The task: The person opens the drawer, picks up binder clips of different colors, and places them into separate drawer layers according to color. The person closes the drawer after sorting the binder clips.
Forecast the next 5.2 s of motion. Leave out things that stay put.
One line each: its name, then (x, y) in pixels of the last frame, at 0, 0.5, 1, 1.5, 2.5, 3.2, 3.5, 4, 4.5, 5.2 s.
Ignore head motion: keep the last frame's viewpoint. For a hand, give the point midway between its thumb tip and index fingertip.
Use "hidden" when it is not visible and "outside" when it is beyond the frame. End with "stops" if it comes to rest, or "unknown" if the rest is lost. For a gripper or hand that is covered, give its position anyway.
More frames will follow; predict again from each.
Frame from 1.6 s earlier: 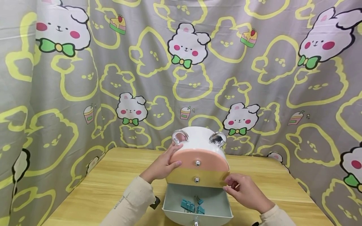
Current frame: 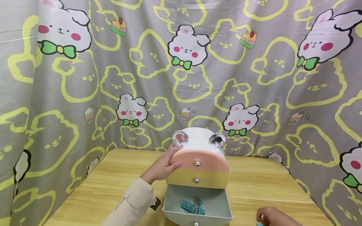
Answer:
small teal binder clip: (259, 224) (258, 220) (256, 216) (255, 212) (248, 200) (241, 195) (237, 194) (233, 193) (229, 192) (223, 191)
right hand: outside outside outside (254, 215) (246, 203) (238, 198) (236, 197) (231, 196) (228, 196) (220, 194)

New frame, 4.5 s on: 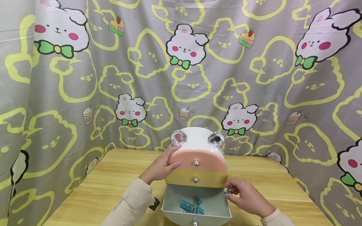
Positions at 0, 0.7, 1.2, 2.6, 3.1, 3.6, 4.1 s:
pale green drawer with silver knob: (196, 208) (196, 208) (196, 208) (196, 208) (197, 208) (196, 202) (196, 195)
small teal binder clip: (227, 191) (221, 190) (219, 190) (209, 204) (209, 204) (209, 204) hidden
left hand: (181, 156) (181, 156) (181, 156) (166, 183) (167, 190) (169, 189) (171, 188)
right hand: (226, 195) (219, 193) (217, 193) (234, 188) (228, 197) (225, 195) (222, 192)

